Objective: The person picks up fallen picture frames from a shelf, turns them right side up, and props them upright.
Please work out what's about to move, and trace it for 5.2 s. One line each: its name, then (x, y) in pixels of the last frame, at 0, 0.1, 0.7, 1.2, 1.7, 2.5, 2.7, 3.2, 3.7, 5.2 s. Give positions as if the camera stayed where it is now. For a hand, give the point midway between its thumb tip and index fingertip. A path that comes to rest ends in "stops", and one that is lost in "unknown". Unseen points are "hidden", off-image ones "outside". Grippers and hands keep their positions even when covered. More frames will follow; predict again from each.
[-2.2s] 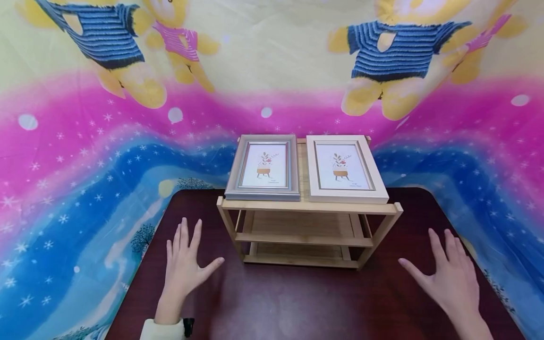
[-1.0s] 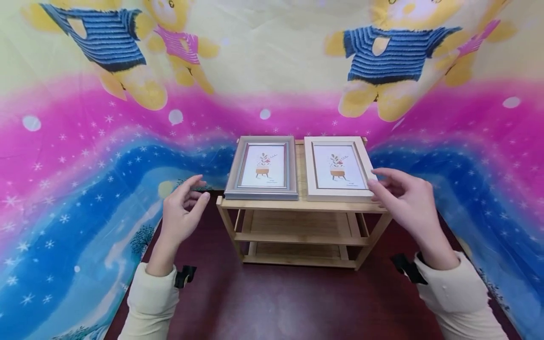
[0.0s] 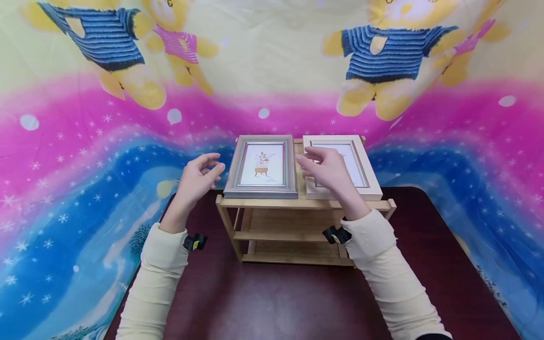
silver-gray picture frame: (263, 165) (263, 165) (263, 165) (262, 165) (262, 164) (263, 155) (263, 154) (262, 149) (262, 143) (260, 141)
left hand: (225, 159) (227, 158) (234, 157) (238, 162) (238, 162) (236, 154) (235, 154) (233, 151) (230, 149) (226, 151)
right hand: (303, 151) (298, 151) (287, 165) (296, 171) (292, 165) (295, 157) (294, 157) (296, 154) (296, 150) (300, 146)

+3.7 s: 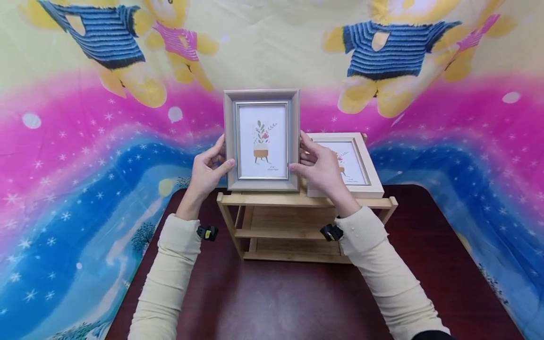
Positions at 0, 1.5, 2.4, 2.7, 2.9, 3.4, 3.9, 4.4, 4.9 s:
right hand: (297, 148) (301, 143) (304, 101) (304, 98) (302, 97) (291, 94) (281, 94) (280, 89) (280, 88)

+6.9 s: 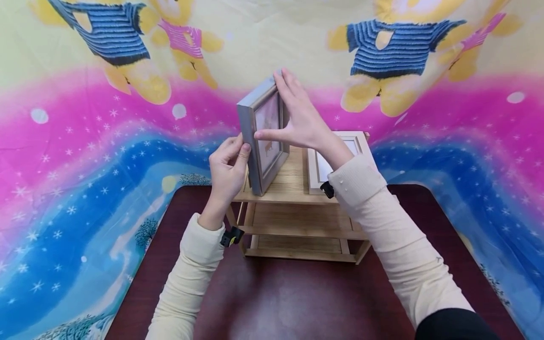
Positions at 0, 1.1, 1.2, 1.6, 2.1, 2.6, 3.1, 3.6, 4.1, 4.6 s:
left hand: (251, 136) (260, 142) (261, 142) (257, 149) (258, 155) (251, 153) (244, 156) (244, 151) (242, 153) (261, 162)
right hand: (268, 101) (264, 104) (263, 105) (262, 106) (254, 108) (246, 109) (237, 114) (244, 115) (240, 113) (249, 103)

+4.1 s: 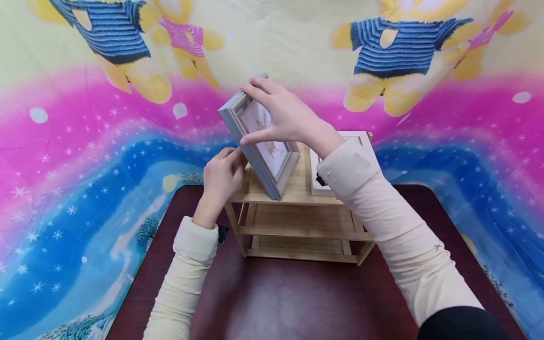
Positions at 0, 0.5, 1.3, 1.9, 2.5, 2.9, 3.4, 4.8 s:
left hand: (244, 154) (263, 163) (261, 163) (252, 155) (243, 151) (244, 150) (242, 147) (228, 151)
right hand: (243, 113) (251, 103) (262, 91) (275, 91) (290, 91) (295, 115) (298, 119) (297, 141)

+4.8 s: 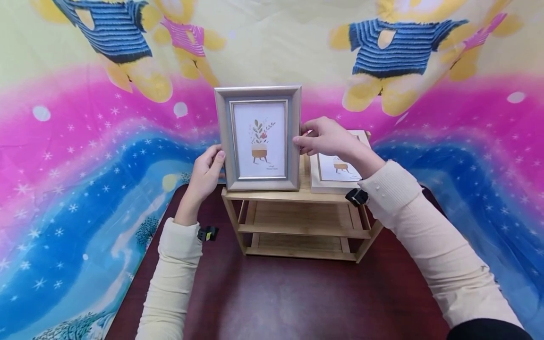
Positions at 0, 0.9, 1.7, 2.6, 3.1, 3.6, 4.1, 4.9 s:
cream-white picture frame: (343, 161) (343, 161) (343, 161) (343, 161) (348, 160) (354, 152) (357, 145) (362, 137)
left hand: (229, 149) (220, 151) (319, 187) (335, 167) (341, 168) (341, 169) (340, 170) (338, 165)
right hand: (297, 139) (312, 142) (376, 171) (371, 149) (374, 149) (384, 138) (392, 130) (400, 124)

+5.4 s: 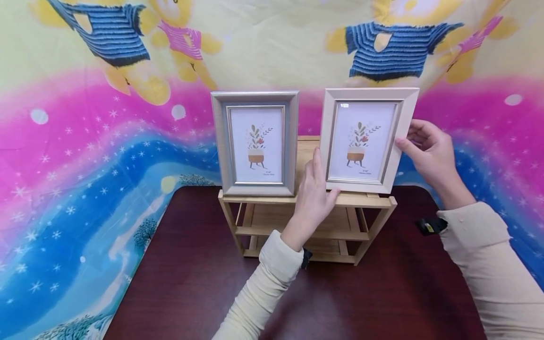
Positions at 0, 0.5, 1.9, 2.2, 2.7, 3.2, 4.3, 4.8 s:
left hand: (331, 169) (326, 169) (334, 179) (335, 180) (339, 182) (343, 183) (350, 185) (347, 168)
right hand: (401, 130) (404, 128) (413, 99) (414, 91) (399, 96) (382, 100) (371, 112) (370, 111)

